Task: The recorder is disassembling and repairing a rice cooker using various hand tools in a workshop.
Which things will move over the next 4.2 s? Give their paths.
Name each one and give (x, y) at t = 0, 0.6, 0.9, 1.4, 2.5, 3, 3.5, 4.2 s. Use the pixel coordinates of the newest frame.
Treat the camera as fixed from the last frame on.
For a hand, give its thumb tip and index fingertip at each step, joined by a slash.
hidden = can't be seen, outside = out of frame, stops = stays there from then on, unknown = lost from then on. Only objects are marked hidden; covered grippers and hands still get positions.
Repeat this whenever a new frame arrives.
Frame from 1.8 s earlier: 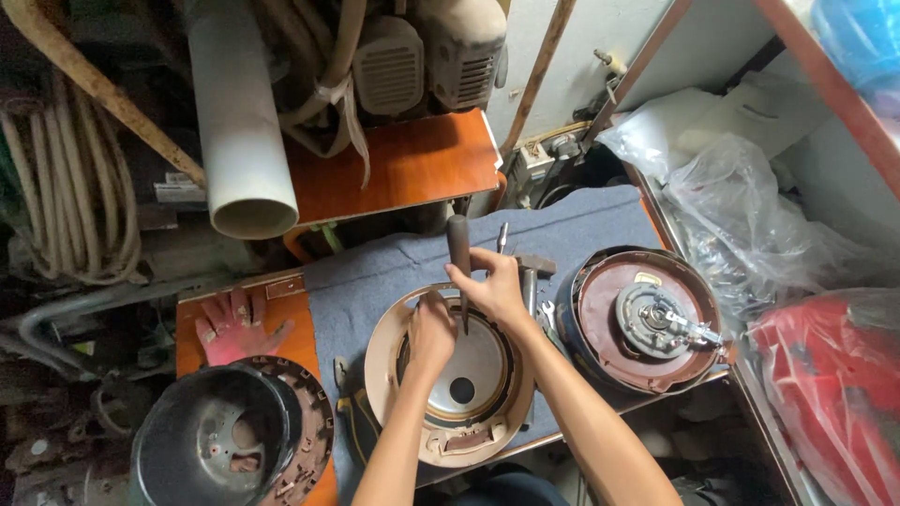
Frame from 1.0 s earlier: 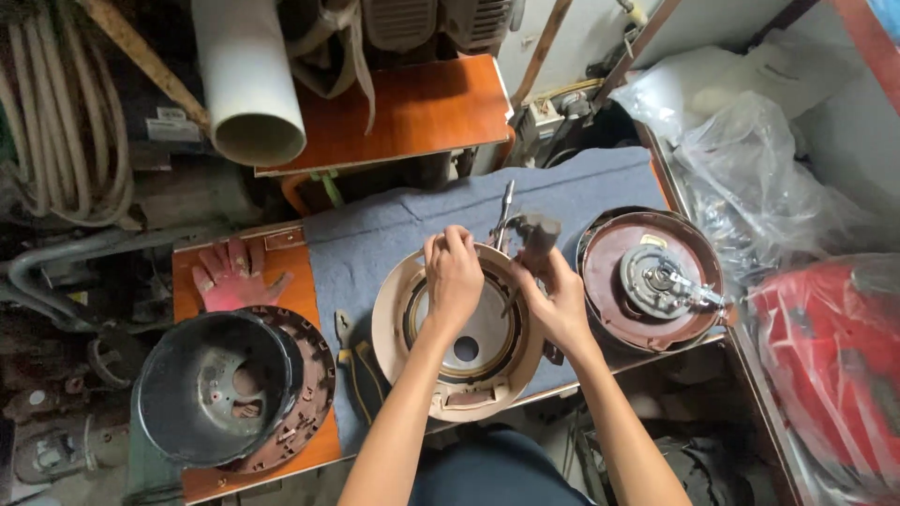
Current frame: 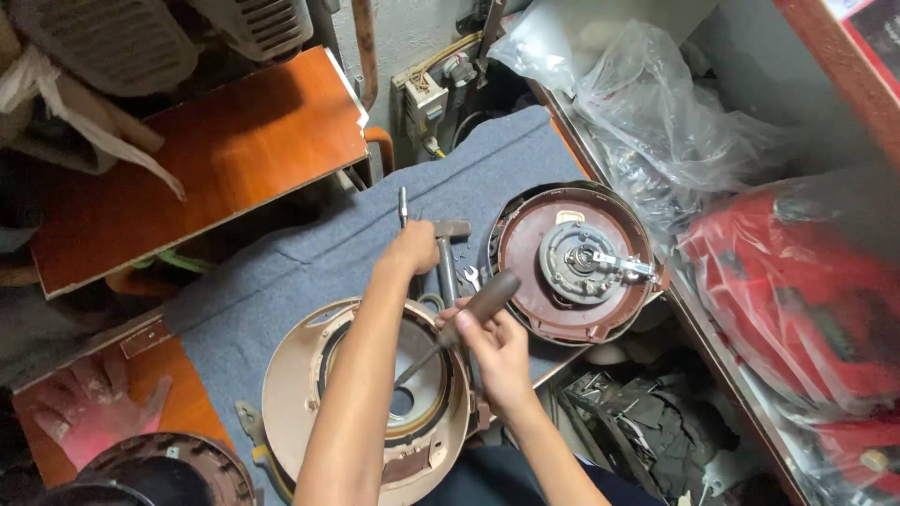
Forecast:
beige rice cooker body with hinged lid: (368, 405) (368, 405) (368, 405) (375, 409) (370, 419) (351, 432) (381, 427) (350, 416)
brown-handled screwdriver: (461, 323) (485, 277) (465, 270) (483, 283) stops
left hand: (430, 247)/(429, 239) (416, 249)/(419, 241) (429, 226)/(428, 225) (404, 208)/(403, 209) outside/(239, 474) outside outside/(274, 459) (257, 489)/(280, 465)
right hand: (462, 317)/(458, 302) (471, 259)/(485, 254) (456, 275)/(474, 255) (448, 357)/(435, 324) (456, 341)/(450, 343) (449, 329)/(446, 326) (506, 304)/(506, 296) (458, 312)/(459, 292)

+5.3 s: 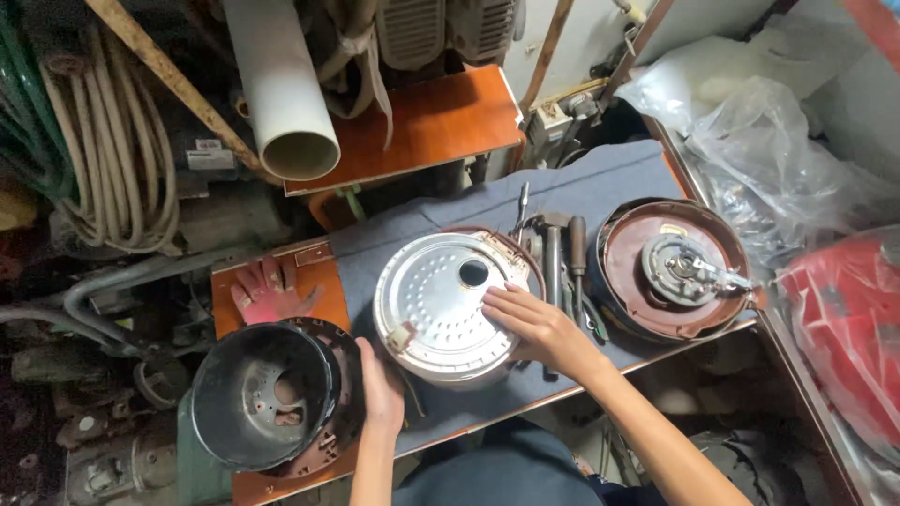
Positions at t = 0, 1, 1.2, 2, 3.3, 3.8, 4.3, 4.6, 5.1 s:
beige rice cooker body with hinged lid: (453, 306) (463, 291) (462, 293) (459, 299) stops
green-handled long-nose pliers: (584, 306) (584, 306) (584, 306) (584, 306) (584, 306) (564, 295) (568, 295) (569, 292) (625, 285)
left hand: (361, 338)/(399, 320) (420, 321)/(401, 320) (393, 322)/(398, 336) (430, 335)/(394, 333) stops
right hand: (518, 353)/(487, 300) (492, 359)/(494, 307) (494, 359)/(494, 307) (493, 363)/(495, 318) (520, 222)/(526, 222) (563, 315)/(574, 309) (565, 314)/(582, 324) (576, 312)/(574, 322) (660, 319)/(641, 348)

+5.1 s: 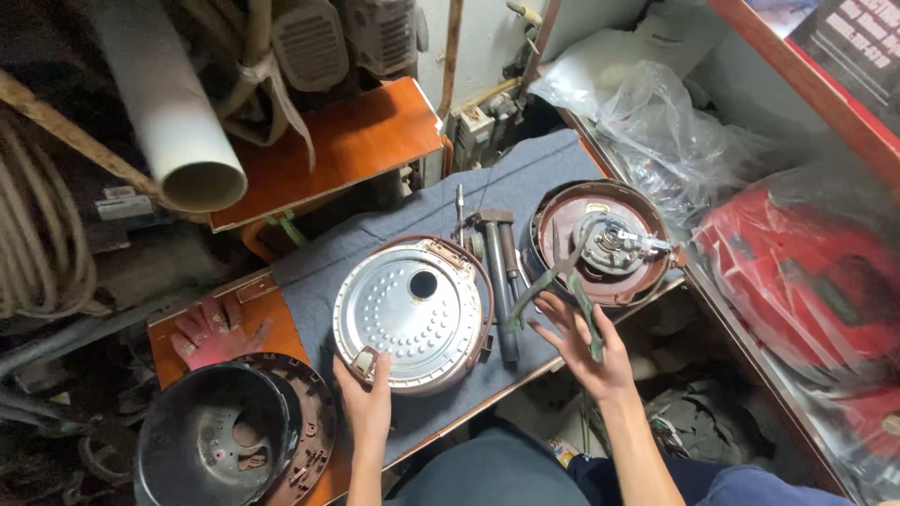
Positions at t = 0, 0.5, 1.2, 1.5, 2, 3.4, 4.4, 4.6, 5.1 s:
beige rice cooker body with hinged lid: (412, 315) (411, 318) (409, 306) (409, 306) (405, 302) (400, 300) (401, 302) (400, 302) (407, 300)
green-handled long-nose pliers: (562, 274) (498, 284) (499, 269) (495, 269) (508, 271) (494, 271) (484, 266) (486, 264) (493, 270)
left hand: (385, 358)/(342, 346) (479, 338)/(467, 324) (486, 329)/(476, 317) (485, 329)/(477, 316) (448, 340)/(435, 323) (444, 338)/(440, 323) (443, 338)/(440, 323) (443, 338)/(440, 323) (442, 334)/(434, 310)
right hand: (595, 301)/(582, 331) (540, 313)/(507, 316) (517, 311)/(494, 307) (517, 308)/(484, 296) (522, 310)/(523, 311) (512, 315)/(528, 303) (496, 300)/(513, 293) (505, 292)/(516, 246) (507, 288)/(519, 304)

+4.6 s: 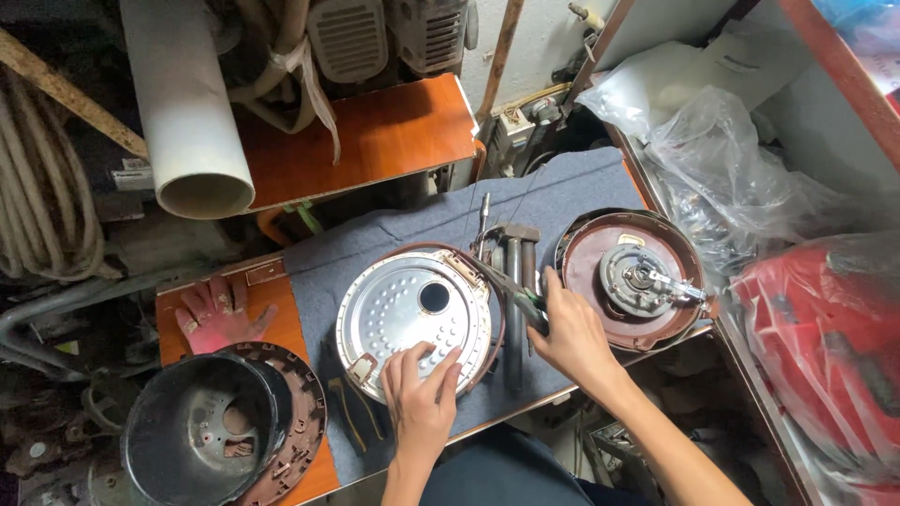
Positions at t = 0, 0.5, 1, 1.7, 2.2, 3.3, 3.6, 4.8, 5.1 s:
green-handled long-nose pliers: (515, 292) (521, 298) (518, 301) (525, 291) (528, 290) (536, 283) (562, 282) (539, 292) (546, 283)
left hand: (458, 370)/(457, 352) (458, 364)/(452, 336) (483, 353)/(453, 313) (504, 327)/(473, 259) (503, 333)/(479, 263) stops
right hand: (531, 323)/(549, 275) (534, 320)/(544, 336) (528, 328)/(537, 330) (534, 302)/(536, 320) (538, 318)/(540, 321) (547, 312)/(562, 323) (568, 308)/(585, 307) (552, 317)/(545, 343) (552, 306)/(575, 328)

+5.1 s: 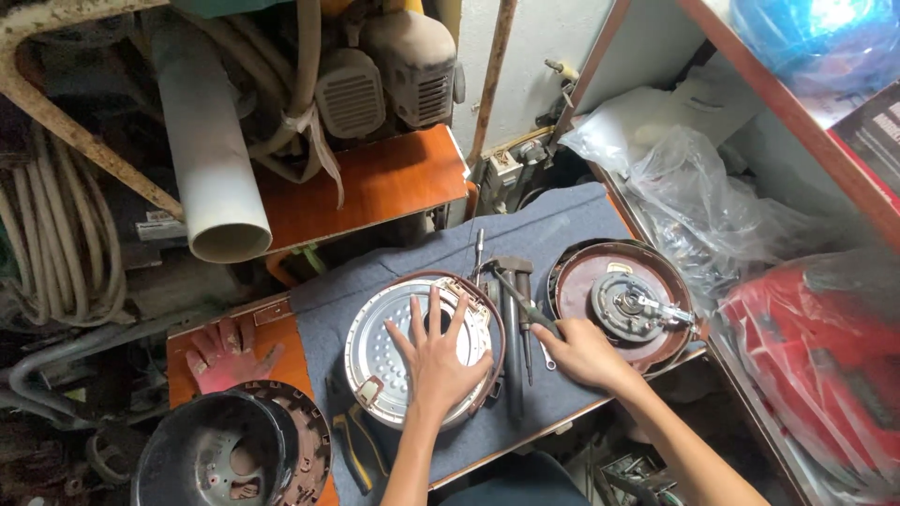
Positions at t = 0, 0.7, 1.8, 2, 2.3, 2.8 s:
green-handled long-nose pliers: (527, 306) (512, 336) (517, 306) (511, 310) (498, 314) (538, 313)
left hand: (489, 356)/(465, 295) (486, 356)/(463, 295) (489, 357)/(466, 298) (486, 353)/(465, 299) (475, 335)/(464, 301) (460, 333)/(453, 316)
right hand: (534, 328)/(557, 348) (538, 347)/(546, 377) (520, 346)/(543, 332) (514, 344)/(536, 335) (501, 343)/(512, 342) (538, 347)/(548, 347)

